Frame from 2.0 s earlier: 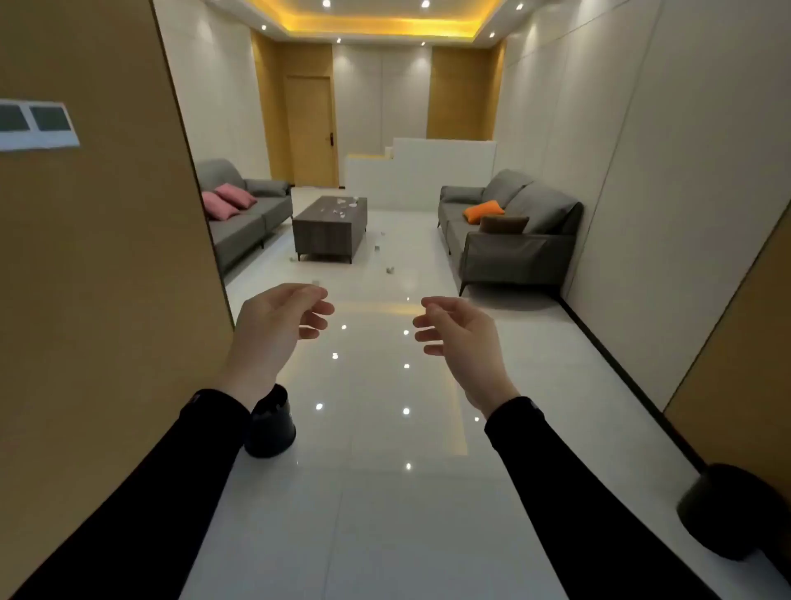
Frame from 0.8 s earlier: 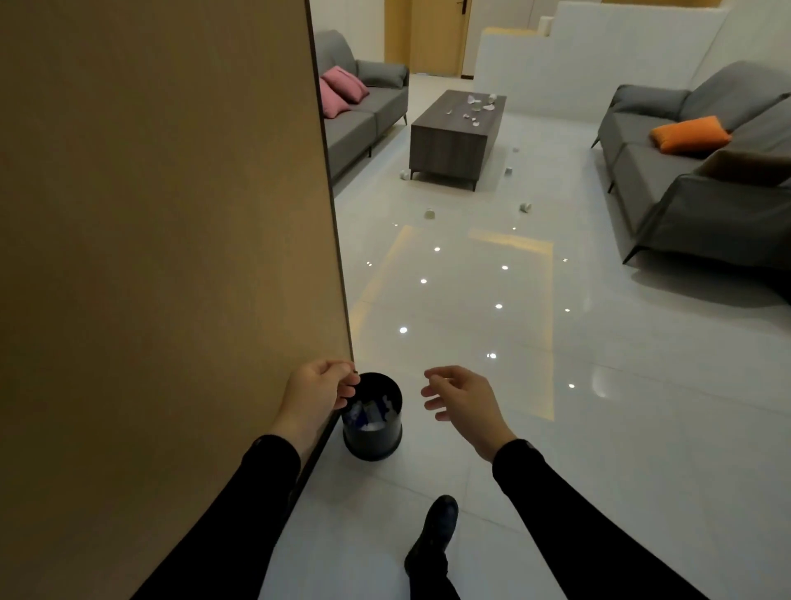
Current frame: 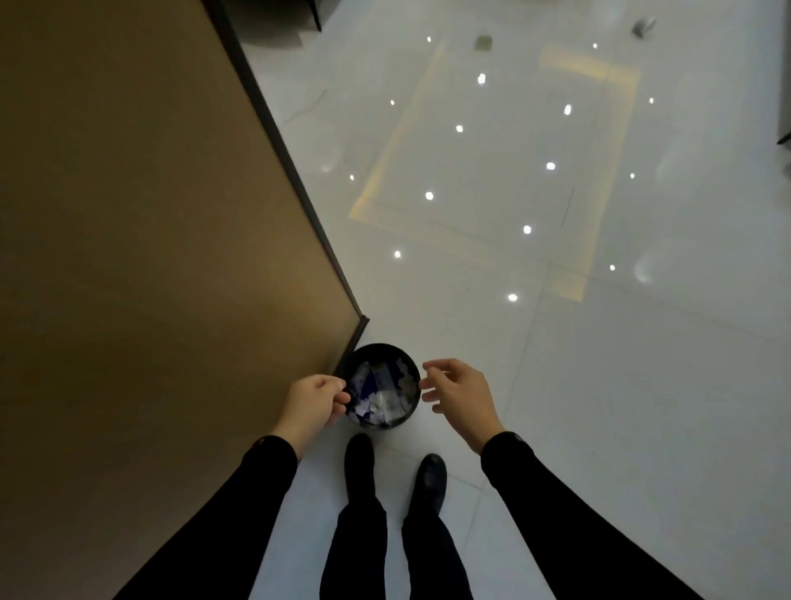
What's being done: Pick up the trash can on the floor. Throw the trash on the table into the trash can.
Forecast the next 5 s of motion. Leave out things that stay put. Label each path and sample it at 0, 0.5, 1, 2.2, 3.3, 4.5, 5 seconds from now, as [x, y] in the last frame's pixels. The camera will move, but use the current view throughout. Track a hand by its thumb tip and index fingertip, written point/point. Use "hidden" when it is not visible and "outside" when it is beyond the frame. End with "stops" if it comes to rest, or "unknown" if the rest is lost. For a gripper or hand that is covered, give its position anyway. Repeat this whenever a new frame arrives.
black trash can: [381, 386] [379, 393] [379, 395] [629, 77] outside outside outside
left hand: [336, 383]/[346, 389] [361, 402]/[357, 406] [352, 411]/[351, 415] outside outside outside outside
right hand: [433, 370]/[420, 368] [416, 374]/[410, 372] [415, 381]/[409, 375] outside outside outside outside

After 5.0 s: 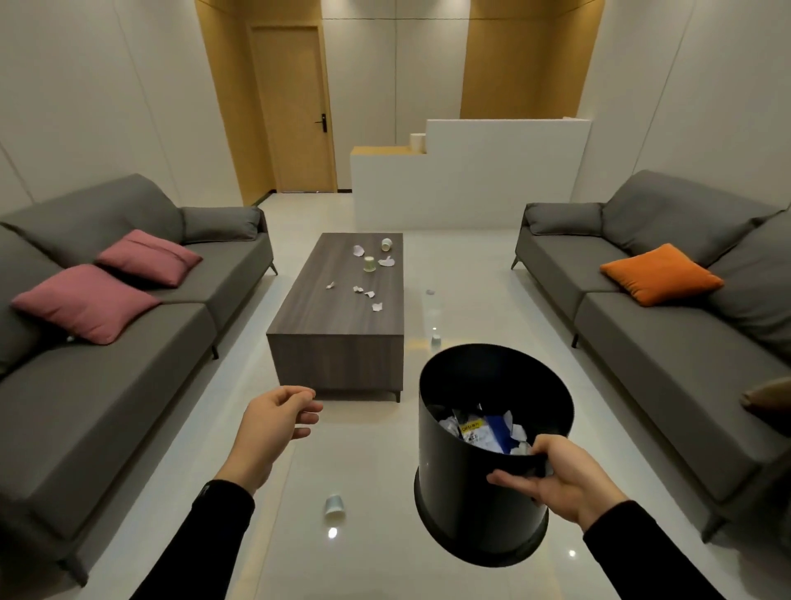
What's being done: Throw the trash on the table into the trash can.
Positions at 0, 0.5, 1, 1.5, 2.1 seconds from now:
black trash can: [491, 448] [461, 329] [480, 266] [473, 245] [447, 216]
left hand: [305, 390]/[316, 394] [355, 292]/[362, 294] [392, 242]/[398, 243] [401, 227]/[406, 228] [396, 196]/[399, 196]
right hand: [527, 465]/[522, 442] [485, 344]/[484, 332] [496, 272]/[494, 264] [488, 254]/[486, 246] [461, 225]/[459, 223]

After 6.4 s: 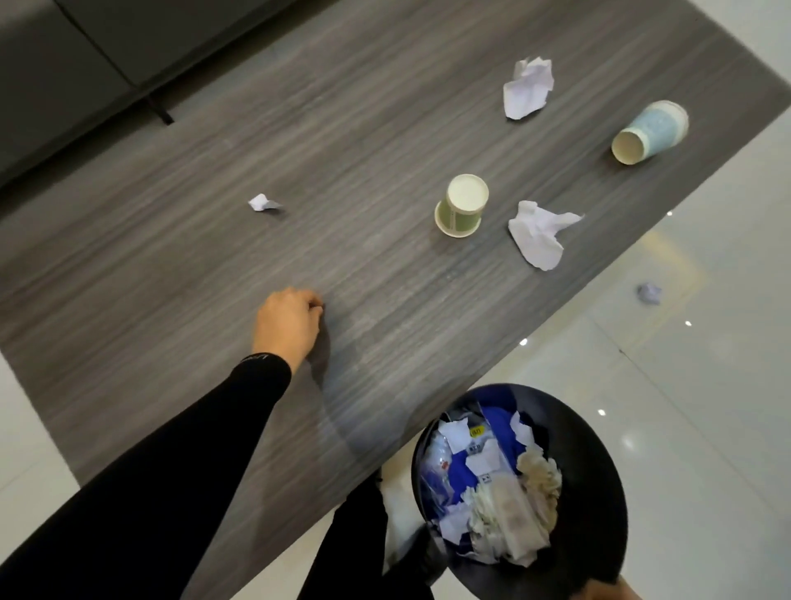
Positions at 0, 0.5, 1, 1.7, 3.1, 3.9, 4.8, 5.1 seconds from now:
black trash can: hidden hidden [529, 413] [568, 379] [551, 382] stops
small white paper scrap: [262, 203] [262, 203] [262, 203] [262, 203] [262, 203] [370, 253] hidden hidden

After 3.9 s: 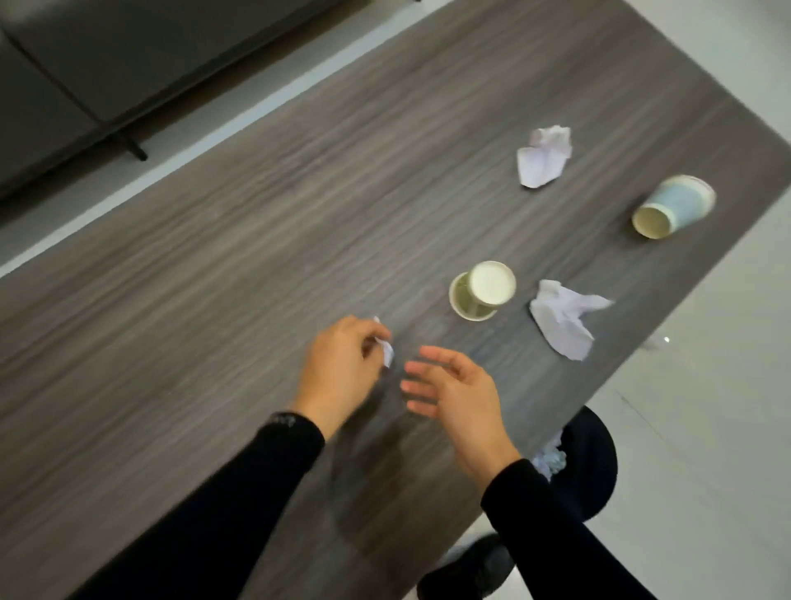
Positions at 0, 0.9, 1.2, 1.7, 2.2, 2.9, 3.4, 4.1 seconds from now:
green paper cup: [482, 291] [482, 291] [482, 291] [487, 294] [516, 318] [512, 460] stops
pointed crumpled white paper: [565, 318] [565, 318] [565, 318] [552, 318] [650, 331] [600, 470] [553, 459] [553, 459]
narrow white paper scrap: hidden hidden hidden hidden hidden [547, 315] [530, 340] hidden
left hand: [376, 347]/[387, 338] [613, 436]/[608, 413] [591, 310]/[587, 284] [530, 292]/[503, 249] [614, 314]/[575, 282] [603, 407]/[598, 391] [519, 338]/[518, 328] [648, 358]/[646, 351]
right hand: [415, 364]/[415, 350] [736, 492]/[727, 473] [689, 384]/[685, 366] [589, 324]/[600, 325] [707, 349]/[710, 330] [691, 478]/[677, 472] [688, 447]/[667, 429] [714, 376]/[697, 364]

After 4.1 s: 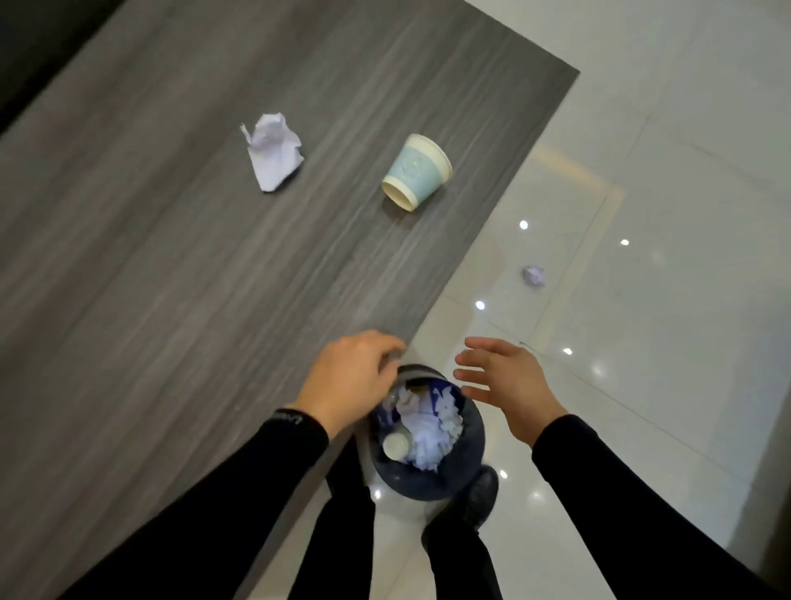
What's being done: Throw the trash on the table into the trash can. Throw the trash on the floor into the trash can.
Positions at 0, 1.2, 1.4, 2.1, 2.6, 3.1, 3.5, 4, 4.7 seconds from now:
blue paper cup: [417, 172] [412, 191] [430, 217] [441, 420] stops
crumpled white paper: [273, 152] [319, 271] [358, 312] [404, 416] stops
left hand: [395, 355]/[404, 343] [280, 250]/[289, 246] [321, 291]/[329, 290] [410, 483]/[418, 462] [412, 482]/[414, 469] [380, 501]/[380, 484] outside outside outside
right hand: [463, 355]/[458, 341] [411, 167]/[413, 177] [437, 205]/[434, 221] [468, 475]/[466, 454] [472, 484]/[470, 470] [467, 495]/[459, 477] outside outside outside

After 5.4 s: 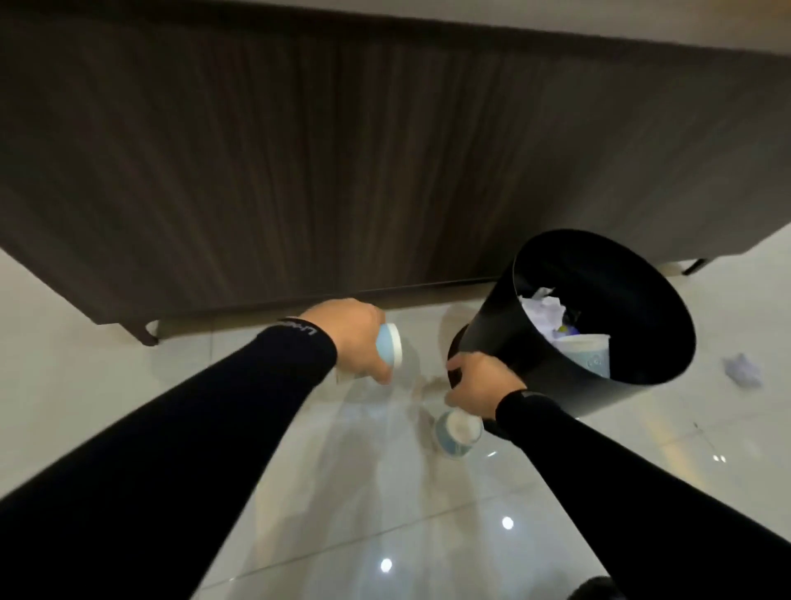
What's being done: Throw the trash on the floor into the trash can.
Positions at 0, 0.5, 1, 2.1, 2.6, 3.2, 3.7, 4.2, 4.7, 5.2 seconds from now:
black trash can: [581, 328] [581, 328] [581, 328] [752, 325] outside outside outside outside outside outside
blue paper cup: [384, 346] [374, 343] [487, 201] outside stops
blue paper cup: [457, 430] [424, 410] [605, 300] outside stops
crumpled paper ball: [742, 370] [742, 370] [742, 370] [742, 370] [742, 370] [742, 370] [779, 376] outside stops
left hand: [392, 377]/[382, 342] [374, 368]/[365, 331] [552, 208]/[509, 165] outside outside outside [787, 378]/[782, 381] outside outside outside
right hand: [450, 392]/[446, 367] [428, 415]/[434, 384] [624, 320]/[644, 292] outside outside outside outside outside outside outside

